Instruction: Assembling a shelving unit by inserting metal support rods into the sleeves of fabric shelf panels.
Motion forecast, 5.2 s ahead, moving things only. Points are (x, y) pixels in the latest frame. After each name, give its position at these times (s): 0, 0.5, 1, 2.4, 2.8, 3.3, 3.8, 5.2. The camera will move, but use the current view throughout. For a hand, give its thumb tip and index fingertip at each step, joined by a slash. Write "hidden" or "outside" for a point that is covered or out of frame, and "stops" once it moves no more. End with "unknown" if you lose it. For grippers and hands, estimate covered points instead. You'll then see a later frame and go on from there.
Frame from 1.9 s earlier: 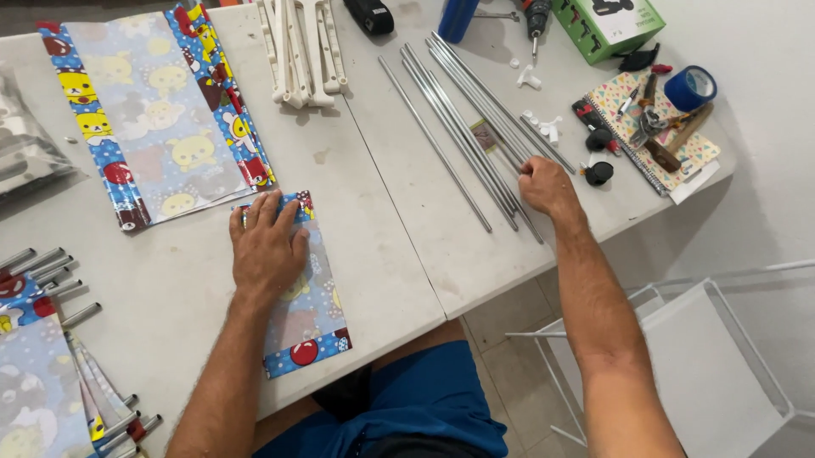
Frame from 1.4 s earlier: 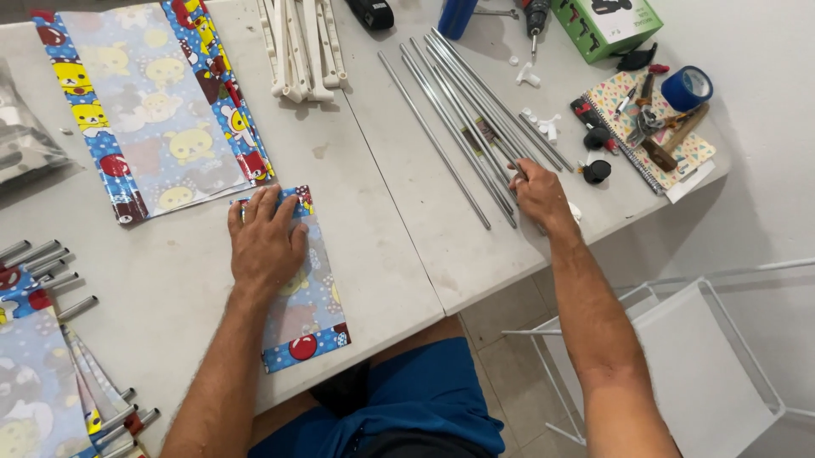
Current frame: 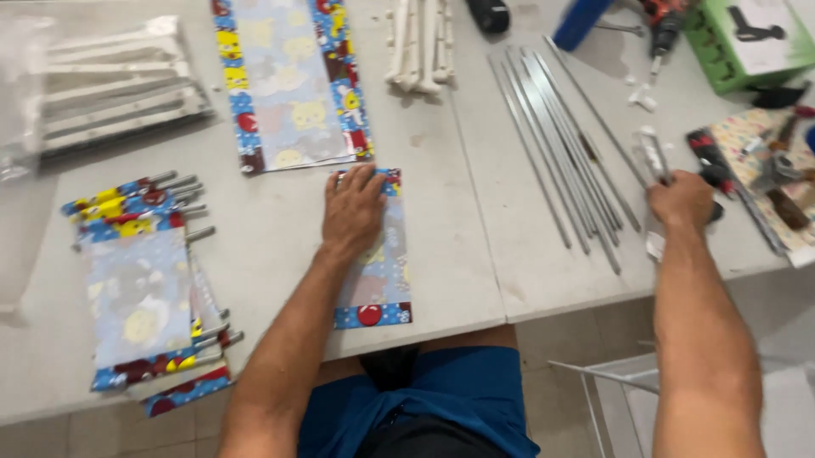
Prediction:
small cartoon-print fabric panel: (374, 249) (365, 269) (363, 277) (368, 299) (363, 300) stops
short metal rod: (649, 160) (467, 214) (437, 221) (438, 222) (407, 250) (405, 238) stops
short metal rod: (662, 163) (489, 221) (461, 222) (460, 228) (430, 246) (429, 233) stops
left hand: (379, 198)/(381, 180) (368, 219)/(381, 197) (362, 228)/(376, 212) (393, 251)/(378, 244) (387, 251)/(374, 241) stops
right hand: (643, 183)/(654, 187) (493, 229)/(480, 221) (454, 238)/(443, 232) (451, 242)/(442, 240) (431, 238)/(424, 237) (432, 228)/(424, 227) stops

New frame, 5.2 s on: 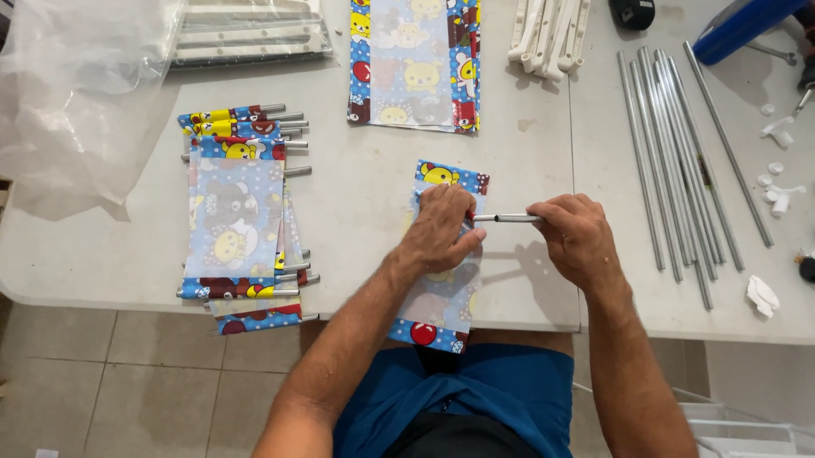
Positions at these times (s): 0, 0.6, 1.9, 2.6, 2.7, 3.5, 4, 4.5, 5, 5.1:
small cartoon-print fabric panel: (444, 276) (438, 277) (460, 274) (430, 209) (428, 204) (432, 206) stops
short metal rod: (508, 218) (519, 223) (494, 211) (492, 147) stops
short metal rod: (528, 219) (537, 226) (551, 196) (524, 300) (514, 295) (503, 302) (500, 300) stops
left hand: (479, 230)/(469, 218) (481, 212)/(477, 208) (514, 210)/(507, 209) (452, 297)/(453, 274) (452, 290)/(450, 275) (461, 278)/(453, 270) (457, 272)/(452, 267) (457, 272)/(453, 268) (457, 278)/(456, 268) (455, 280)/(455, 269)
right hand: (534, 216)/(527, 213) (548, 223)/(542, 219) (534, 200)/(523, 194) (534, 306)/(515, 294) (523, 310)/(506, 297) (511, 311)/(497, 297) (511, 312)/(496, 298) (510, 310)/(493, 296) (507, 308)/(489, 294) (506, 304)/(489, 291)

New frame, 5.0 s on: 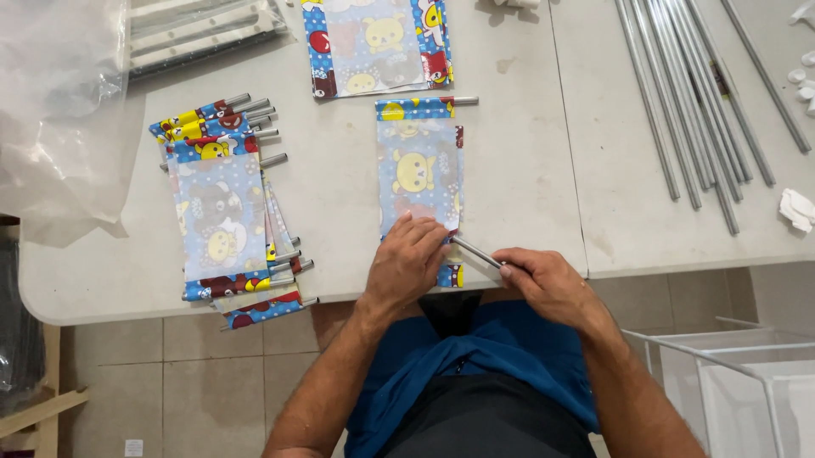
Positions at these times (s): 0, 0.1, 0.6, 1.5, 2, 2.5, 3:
small cartoon-print fabric panel: (416, 172) (418, 173) (421, 173) (426, 174) (432, 180) (435, 182) (439, 186)
short metal rod: (492, 261) (491, 261) (491, 258) (488, 237) (487, 237) (479, 234) (480, 244)
right hand: (503, 267)/(484, 256) (502, 264)/(483, 253) (504, 263)/(486, 263) (508, 243)/(498, 237) (507, 241)/(496, 236) (508, 228)/(502, 237) (493, 249)/(488, 233)

